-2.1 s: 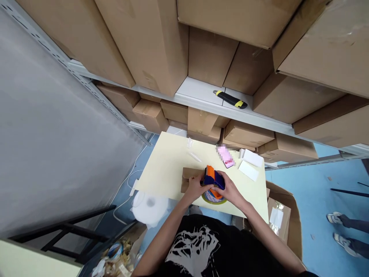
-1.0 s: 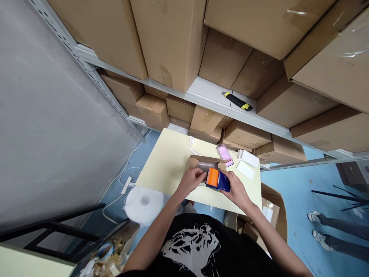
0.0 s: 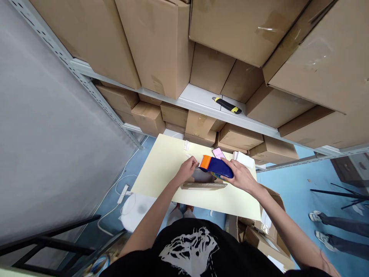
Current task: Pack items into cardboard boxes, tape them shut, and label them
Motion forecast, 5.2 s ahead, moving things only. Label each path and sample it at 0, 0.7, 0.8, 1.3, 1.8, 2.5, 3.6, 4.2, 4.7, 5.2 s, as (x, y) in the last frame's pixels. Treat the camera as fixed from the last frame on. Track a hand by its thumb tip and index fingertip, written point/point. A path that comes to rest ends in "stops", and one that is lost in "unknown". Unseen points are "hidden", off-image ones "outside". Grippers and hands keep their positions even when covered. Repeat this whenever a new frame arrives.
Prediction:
blue and orange tape dispenser: (217, 167) (207, 177) (204, 178) (203, 173) (217, 171) (233, 177) (221, 175) (226, 176) (221, 176) (219, 177)
left hand: (197, 162)/(196, 165) (193, 173)/(195, 171) (193, 173)/(194, 171) (185, 170)/(184, 174) (164, 167)/(165, 170) (184, 168)/(186, 170) (174, 178)/(175, 182) (185, 178)/(186, 182) (183, 175)/(183, 173) unknown
right hand: (222, 174)/(221, 157) (209, 182)/(212, 165) (208, 184)/(210, 168) (210, 181)/(207, 166) (227, 175)/(219, 162) (241, 184)/(236, 168) (229, 180)/(222, 167) (232, 181)/(227, 168) (229, 181)/(223, 167) (227, 181)/(220, 167)

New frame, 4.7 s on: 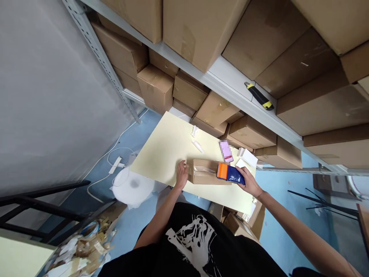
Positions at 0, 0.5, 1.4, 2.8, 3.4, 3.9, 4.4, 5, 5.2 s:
blue and orange tape dispenser: (231, 174) (228, 174) (241, 173) (220, 169) (224, 172) (208, 145) (204, 142) (211, 147) (214, 147)
small cardboard box: (209, 172) (216, 173) (231, 175) (208, 164) (204, 165) (217, 173) (207, 167) (212, 170) (216, 170)
right hand: (237, 180)/(235, 165) (235, 179)/(232, 165) (248, 181)/(244, 167) (226, 176)/(225, 162) (228, 179)/(229, 163) (209, 147)/(211, 136) (204, 147)/(207, 133) (209, 156)/(212, 141) (215, 152)/(215, 139)

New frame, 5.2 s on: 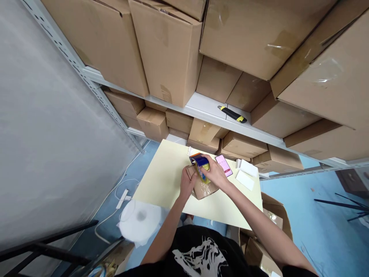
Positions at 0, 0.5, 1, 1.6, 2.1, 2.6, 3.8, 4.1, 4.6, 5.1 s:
blue and orange tape dispenser: (201, 163) (204, 165) (210, 179) (222, 210) (220, 207) (216, 205) (218, 222) (222, 220) (201, 182) (201, 185)
small cardboard box: (202, 183) (205, 184) (204, 183) (209, 179) (211, 179) (209, 178) (210, 182) (203, 190) (196, 185) (196, 185)
left hand: (194, 173)/(189, 166) (194, 171)/(193, 168) (195, 171)/(195, 168) (198, 170)/(197, 167) (204, 162)/(204, 160) (209, 164)/(204, 166) (210, 166)/(205, 168) (199, 168)/(196, 175) (184, 166)/(187, 163) (189, 167)/(185, 167)
right hand: (201, 167)/(201, 156) (203, 171)/(203, 158) (212, 190)/(212, 173) (220, 232)/(227, 212) (217, 225)/(227, 205) (217, 222)/(224, 204) (220, 240)/(224, 220) (227, 241)/(229, 217) (201, 190)/(205, 175) (202, 198)/(205, 179)

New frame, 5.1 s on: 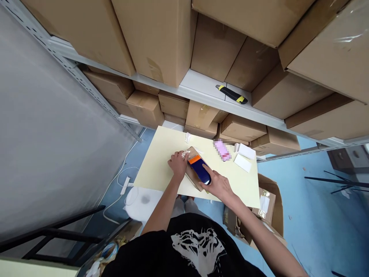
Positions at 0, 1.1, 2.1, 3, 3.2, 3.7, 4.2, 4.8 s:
blue and orange tape dispenser: (200, 170) (220, 201) (214, 167) (211, 178) (212, 182) (218, 182) (221, 183) (221, 179)
small cardboard box: (195, 170) (201, 169) (196, 165) (197, 159) (199, 160) (199, 163) (200, 166) (200, 166)
left hand: (187, 154)/(184, 153) (189, 154)/(186, 153) (180, 150)/(180, 150) (182, 152)/(185, 152) (183, 151)/(187, 151) (186, 153)/(191, 145) (207, 157)/(213, 154) (208, 158)/(213, 154)
right hand: (201, 182)/(204, 164) (224, 216)/(223, 197) (216, 176)/(217, 159) (211, 188)/(213, 168) (215, 195)/(216, 175) (220, 193)/(219, 173) (223, 194)/(223, 174) (224, 186)/(222, 169)

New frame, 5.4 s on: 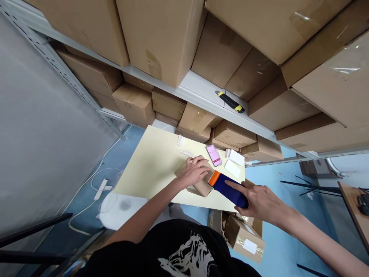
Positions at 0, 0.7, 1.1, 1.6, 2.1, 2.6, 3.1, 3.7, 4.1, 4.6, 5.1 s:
blue and orange tape dispenser: (228, 190) (239, 193) (245, 200) (234, 197) (278, 224) (240, 189) (239, 194) (221, 182) (226, 181) (228, 184) (228, 184)
small cardboard box: (199, 177) (208, 183) (210, 182) (211, 183) (206, 175) (219, 179) (222, 182) stops
left hand: (206, 172)/(208, 173) (213, 181)/(216, 183) (219, 179)/(216, 183) (219, 181)/(217, 185) (206, 171)/(207, 175) (216, 174)/(217, 178) (219, 177)/(219, 180) (220, 177)/(219, 181) (221, 178)/(220, 181) (220, 181)/(221, 178) (218, 186)/(218, 168)
right hand: (240, 204)/(226, 180) (253, 207)/(241, 181) (261, 213)/(248, 188) (239, 206)/(241, 196) (260, 215)/(262, 211) (249, 199)/(252, 190) (259, 206)/(253, 195) (230, 188)/(232, 182) (234, 181)/(232, 175) (230, 179)/(228, 182) (232, 180)/(232, 184)

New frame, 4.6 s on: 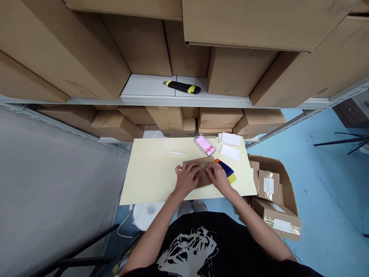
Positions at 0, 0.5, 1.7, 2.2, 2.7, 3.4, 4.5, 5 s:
small cardboard box: (200, 172) (201, 172) (185, 171) (169, 174) (175, 170) (180, 171) (184, 170) (186, 168)
left hand: (199, 174)/(201, 169) (200, 178)/(195, 160) (182, 193)/(185, 178) (153, 190)/(151, 177) (164, 178)/(164, 172) (179, 174)/(168, 165) (176, 170)/(169, 161) (191, 159)/(191, 155)
right hand: (208, 169)/(207, 172) (208, 170)/(209, 174) (210, 172)/(203, 170) (187, 186)/(189, 172) (169, 202)/(163, 188) (186, 186)/(186, 171) unknown

